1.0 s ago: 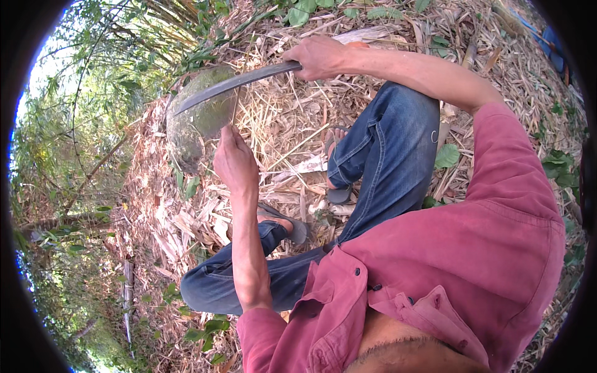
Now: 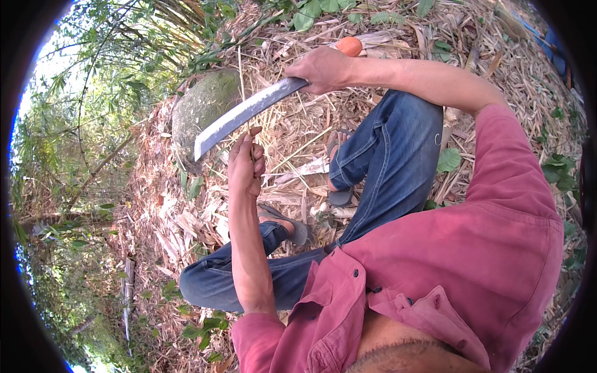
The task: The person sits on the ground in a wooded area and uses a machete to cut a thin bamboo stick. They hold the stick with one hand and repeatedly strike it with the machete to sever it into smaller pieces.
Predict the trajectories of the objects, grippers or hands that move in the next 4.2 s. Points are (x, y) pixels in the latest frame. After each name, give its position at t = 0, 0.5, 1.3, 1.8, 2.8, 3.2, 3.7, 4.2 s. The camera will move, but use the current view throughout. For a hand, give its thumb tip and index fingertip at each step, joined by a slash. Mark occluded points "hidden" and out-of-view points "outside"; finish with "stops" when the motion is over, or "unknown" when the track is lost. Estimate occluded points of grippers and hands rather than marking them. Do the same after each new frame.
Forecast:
machete with orange handle: (266, 98) (307, 63) (321, 60) (312, 65) (328, 99) (325, 93) (325, 79) (314, 61)
thin pale bamboo stick: (243, 89) (267, 122) (243, 204) (238, 222) hidden hidden hidden hidden
yellowish bamboo stick: hidden hidden hidden hidden hidden (256, 161) (207, 135) (238, 123)
left hand: (249, 135)/(259, 129) (264, 173)/(275, 166) (218, 236)/(218, 234) (257, 232)/(255, 231) (236, 183)/(237, 180) (250, 184)/(242, 181) (181, 142)/(180, 141) (216, 117)/(210, 111)
right hand: (302, 85)/(301, 75) (314, 60)/(313, 55) (330, 67)/(337, 67) (336, 72)/(340, 72) (351, 87)/(352, 82) (350, 89)/(353, 84) (344, 77)/(343, 72) (301, 58)/(316, 63)

